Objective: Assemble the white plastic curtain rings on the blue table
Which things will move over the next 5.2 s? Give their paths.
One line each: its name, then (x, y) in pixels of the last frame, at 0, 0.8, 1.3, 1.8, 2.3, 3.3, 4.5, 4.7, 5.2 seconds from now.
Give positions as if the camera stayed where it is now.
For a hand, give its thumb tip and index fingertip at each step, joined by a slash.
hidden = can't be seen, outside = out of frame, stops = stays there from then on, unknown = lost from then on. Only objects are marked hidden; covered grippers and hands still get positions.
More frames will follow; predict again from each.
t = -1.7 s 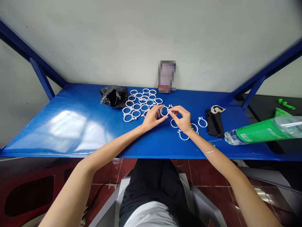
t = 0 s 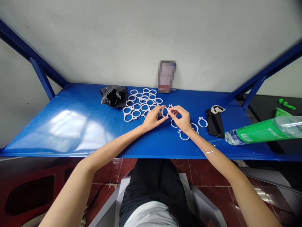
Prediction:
left hand: (168, 117)/(167, 108) (169, 117)/(167, 108) (169, 118)/(167, 109) (167, 115)/(167, 110) (165, 115)/(167, 113) (165, 115)/(166, 114) (165, 115)/(165, 116) stops

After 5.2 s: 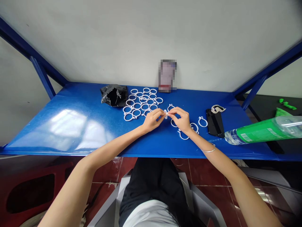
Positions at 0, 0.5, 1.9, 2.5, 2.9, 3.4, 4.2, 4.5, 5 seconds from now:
right hand: (168, 113)/(167, 115) (168, 113)/(167, 114) (166, 115)/(165, 104) (165, 115)/(167, 105) (165, 115)/(167, 107) (165, 115)/(167, 107) (165, 116)/(166, 108) (164, 116)/(166, 109) (164, 115)/(163, 107)

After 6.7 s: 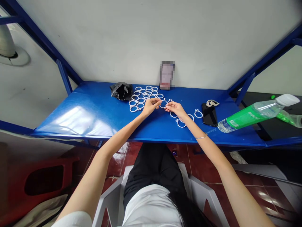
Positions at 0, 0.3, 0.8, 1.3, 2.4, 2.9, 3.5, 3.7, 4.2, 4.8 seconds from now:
left hand: (163, 101)/(162, 102) (163, 101)/(162, 102) (164, 103)/(163, 105) (165, 104)/(164, 105) (164, 107)/(164, 100) (164, 108)/(164, 102) (164, 107)/(164, 102) (164, 107)/(164, 102) (165, 108)/(166, 102) (166, 105)/(166, 102)

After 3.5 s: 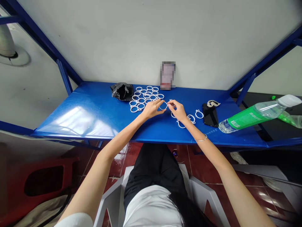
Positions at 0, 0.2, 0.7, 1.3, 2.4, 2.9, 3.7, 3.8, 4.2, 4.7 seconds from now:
white plastic curtain ring: (163, 106) (164, 105) (164, 106) (164, 104) (164, 103) (165, 102) (160, 109) stops
left hand: (165, 108)/(164, 102) (165, 108)/(164, 102) (165, 109)/(166, 102) (166, 106)/(167, 102) (167, 107)/(167, 101) (165, 106)/(164, 106) (161, 111)/(160, 112) (159, 111)/(158, 111) (153, 109)/(155, 110) (156, 109)/(158, 110)
right hand: (168, 104)/(167, 105) (168, 103)/(168, 109) (168, 103)/(171, 109) (167, 105)/(168, 109) (168, 105)/(168, 108) (168, 105)/(168, 108) (173, 104)/(173, 106) stops

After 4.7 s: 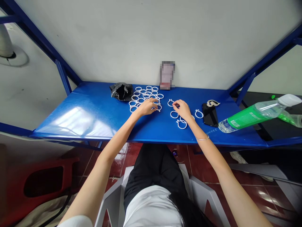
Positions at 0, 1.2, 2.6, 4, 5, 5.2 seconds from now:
white plastic curtain ring: (171, 103) (171, 105) (165, 111) stops
left hand: (156, 109)/(157, 110) (163, 110)/(165, 102) (167, 108)/(167, 109) (168, 116)/(165, 114) (168, 109)/(167, 109) (168, 109)/(167, 110)
right hand: (174, 105)/(172, 106) (172, 107)/(170, 109) (165, 107)/(165, 106) (164, 110)/(165, 110) (165, 108)/(165, 109) (165, 108)/(165, 109)

